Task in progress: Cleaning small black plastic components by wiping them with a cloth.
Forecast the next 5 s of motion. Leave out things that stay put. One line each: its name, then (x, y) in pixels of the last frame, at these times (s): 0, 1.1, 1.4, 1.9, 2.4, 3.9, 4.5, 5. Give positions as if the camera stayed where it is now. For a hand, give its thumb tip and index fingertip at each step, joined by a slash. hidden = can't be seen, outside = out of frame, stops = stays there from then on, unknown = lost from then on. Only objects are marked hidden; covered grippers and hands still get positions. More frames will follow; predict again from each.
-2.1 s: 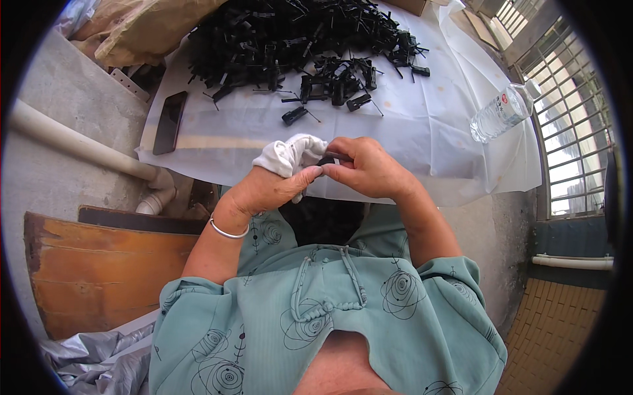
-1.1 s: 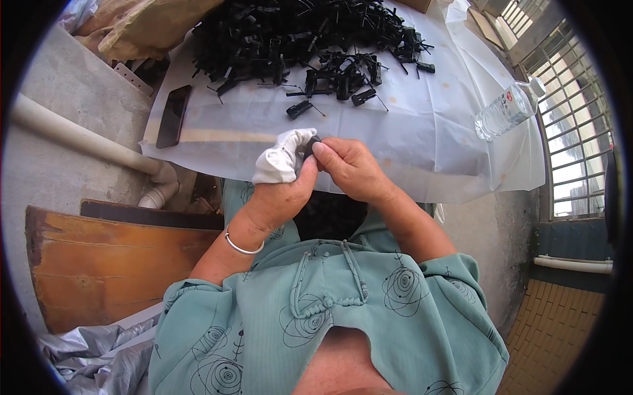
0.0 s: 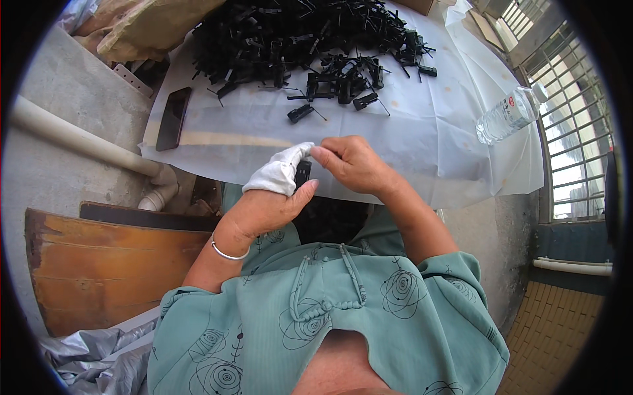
small metal trimming blade: hidden (342, 139) (342, 147) (342, 161) (343, 158) (350, 145) (346, 144) (342, 143)
black plastic component: (300, 113) (324, 163) (315, 151) (296, 142) (305, 154) (320, 176) hidden hidden
black plastic component: (366, 101) (366, 101) (366, 101) (366, 101) (366, 101) (366, 101) (327, 152) (323, 164)
left hand: (309, 174)/(308, 149) (317, 158)/(322, 141) (315, 162)/(314, 142) (302, 148)/(300, 129) (311, 159)/(319, 139) (320, 178)/(324, 152) (322, 153)/(321, 137) (320, 160)/(325, 143)
right hand: (314, 149)/(325, 156) (319, 149)/(329, 151) (320, 157)/(327, 162) (328, 164)/(330, 163) (328, 167)/(330, 162) (341, 147)/(344, 147) (334, 150)/(339, 152) (322, 148)/(335, 151)

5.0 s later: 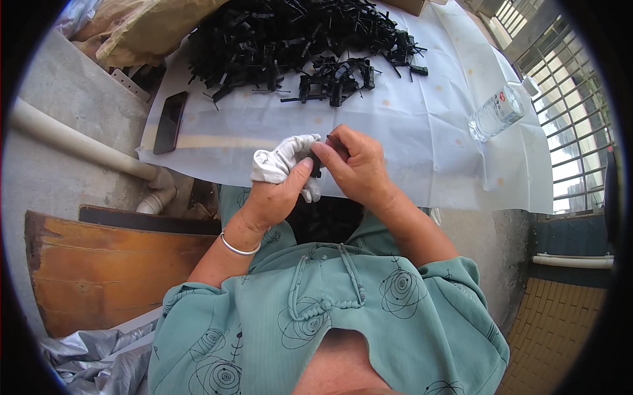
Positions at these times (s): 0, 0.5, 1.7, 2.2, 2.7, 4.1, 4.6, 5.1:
small metal trimming blade: (334, 143) hidden (338, 152) (357, 105) (371, 70) (328, 132) (327, 134) (326, 136)
black plastic component: (315, 164) (311, 151) (295, 150) (300, 152) (301, 168) hidden hidden hidden
black plastic component: hidden hidden hidden hidden hidden (308, 148) (300, 138) (309, 161)
left hand: (313, 160)/(318, 144) (310, 162)/(311, 141) (298, 154)/(304, 130) (306, 162)/(310, 143) (315, 176)/(319, 150) (321, 152)/(302, 111) (299, 144)/(300, 128) (306, 153)/(310, 137)
right hand: (315, 149)/(328, 151) (317, 159)/(316, 169) (322, 159)/(326, 154) (308, 156)/(318, 167) (363, 71)/(366, 66) (314, 138)/(318, 130) (296, 168)/(301, 151) (305, 148)/(322, 145)

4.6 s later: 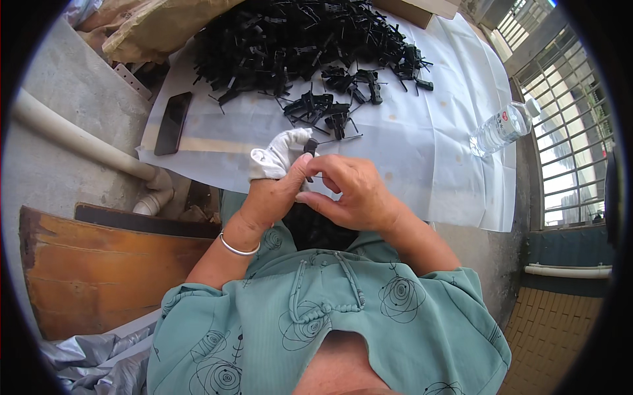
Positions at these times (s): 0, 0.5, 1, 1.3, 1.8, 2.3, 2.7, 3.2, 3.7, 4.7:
small metal trimming blade: (337, 146) (336, 148) hidden hidden hidden (347, 164) hidden hidden hidden (344, 167)
black plastic component: (311, 149) (318, 172) (311, 160) (319, 159) (310, 163) (309, 162) (309, 163) hidden hidden hidden
black plastic component: (337, 124) (337, 124) (337, 124) (337, 124) (337, 124) (337, 124) (337, 124) (337, 124) (332, 159) (300, 147)
left hand: (309, 154)/(309, 139) (316, 164)/(319, 148) (315, 166)/(315, 143) (315, 167)/(317, 148) (314, 172)/(312, 149) (307, 164)/(314, 137) (315, 173)/(323, 155) (312, 172)/(311, 153) (328, 162)/(331, 148) (306, 154)/(303, 137)
right hand: (306, 178)/(312, 162) (316, 159)/(332, 157) (317, 157)/(318, 172) (324, 161)/(326, 177) (315, 161)/(316, 176) (328, 168)/(330, 162) (322, 165)/(328, 172) (362, 133)/(368, 132) (332, 159)/(342, 158) (331, 169)/(333, 167)

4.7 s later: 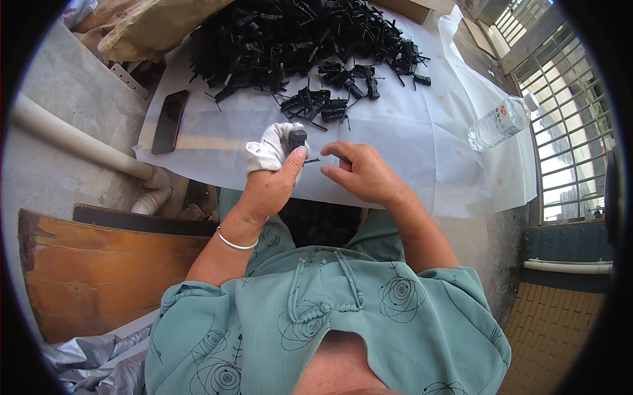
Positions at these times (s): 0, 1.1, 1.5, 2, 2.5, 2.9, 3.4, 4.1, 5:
small metal trimming blade: (341, 162) (340, 107) (337, 117) (332, 132) (327, 147) (329, 151) (326, 158) (323, 167) (326, 148)
black plastic component: hidden (293, 104) (293, 119) (307, 143) (298, 142) (304, 154) (298, 159) hidden hidden
black plastic component: hidden hidden (308, 120) (308, 120) (308, 120) (308, 120) (308, 120) (295, 151) (306, 164)
left hand: (303, 149)/(300, 132) (301, 179)/(303, 152) (293, 130)/(285, 115) (308, 153)/(308, 134) (304, 149)/(299, 127) (306, 162)/(314, 142) (299, 168)/(303, 151) (288, 148)/(295, 138) (309, 166)/(311, 147)
right hand: (328, 164)/(330, 161) (327, 115)/(335, 122) (316, 143)/(317, 139) (313, 142)/(320, 153) (318, 148)/(317, 150) (312, 159)/(318, 156) (301, 163)/(309, 175) (314, 173)/(318, 165) (312, 147)/(322, 151)

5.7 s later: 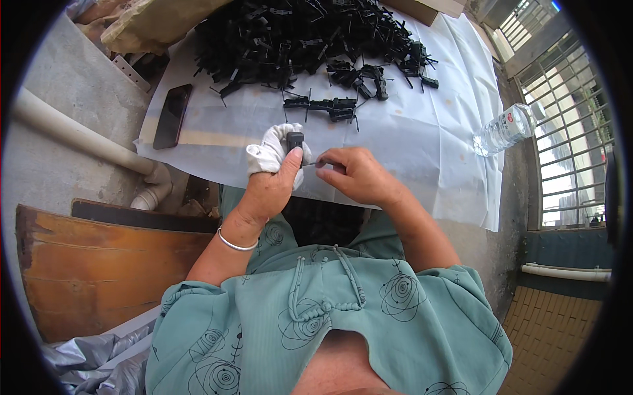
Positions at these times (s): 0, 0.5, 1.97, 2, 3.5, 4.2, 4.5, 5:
small metal trimming blade: (333, 166) hidden (329, 153) (332, 150) hidden (334, 146) stops
black plastic component: (321, 105) (321, 105) (317, 165) (316, 167) (309, 153) (309, 154) (299, 152) hidden
left hand: (299, 150)/(301, 135) (308, 161)/(314, 142) (312, 152)/(321, 132) (314, 158)/(323, 138) (310, 161)/(309, 142) (313, 166)/(324, 147) (305, 162)/(311, 147) (284, 155)/(283, 137)
right hand: (323, 171)/(320, 164) (317, 158)/(323, 165) (326, 156)/(335, 148) (325, 158)/(333, 151) (312, 153)/(311, 168) (315, 158)/(321, 153) (309, 155)/(316, 161) (308, 109)/(315, 100)

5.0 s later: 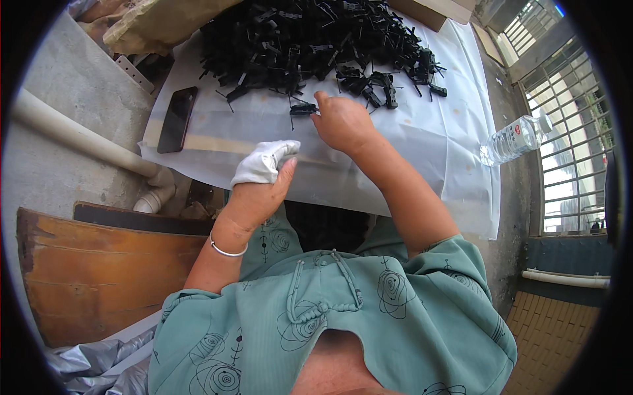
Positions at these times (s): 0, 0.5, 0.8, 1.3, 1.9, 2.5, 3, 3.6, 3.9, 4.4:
small metal trimming blade: (339, 157) (337, 157) (344, 147) (345, 154) (345, 161) (351, 132) (354, 114) (368, 118) (345, 166) hidden
black plastic component: (303, 110) (310, 152) (324, 169) (320, 163) (323, 163) (317, 168) hidden hidden hidden hidden
black plastic component: (350, 112) (350, 112) (350, 112) (350, 112) (350, 112) (350, 112) (348, 113) (347, 113) (320, 144) (329, 162)
left hand: (292, 164)/(291, 145) (316, 165)/(314, 146) (324, 167)/(326, 148) (322, 171)/(321, 152) (326, 170)/(334, 146) (322, 178)/(324, 158) (316, 151)/(313, 135) (323, 158)/(318, 143) (321, 148)/(307, 128) (327, 167)/(324, 140)
right hand: (316, 117)/(323, 107) (329, 174)/(328, 155) (327, 151)/(334, 154) (321, 160)/(319, 173) (331, 169)/(333, 167) (324, 168)/(328, 179) (349, 121)/(357, 115) (362, 119)/(368, 123) (329, 169)/(340, 171) (339, 155)/(347, 161)

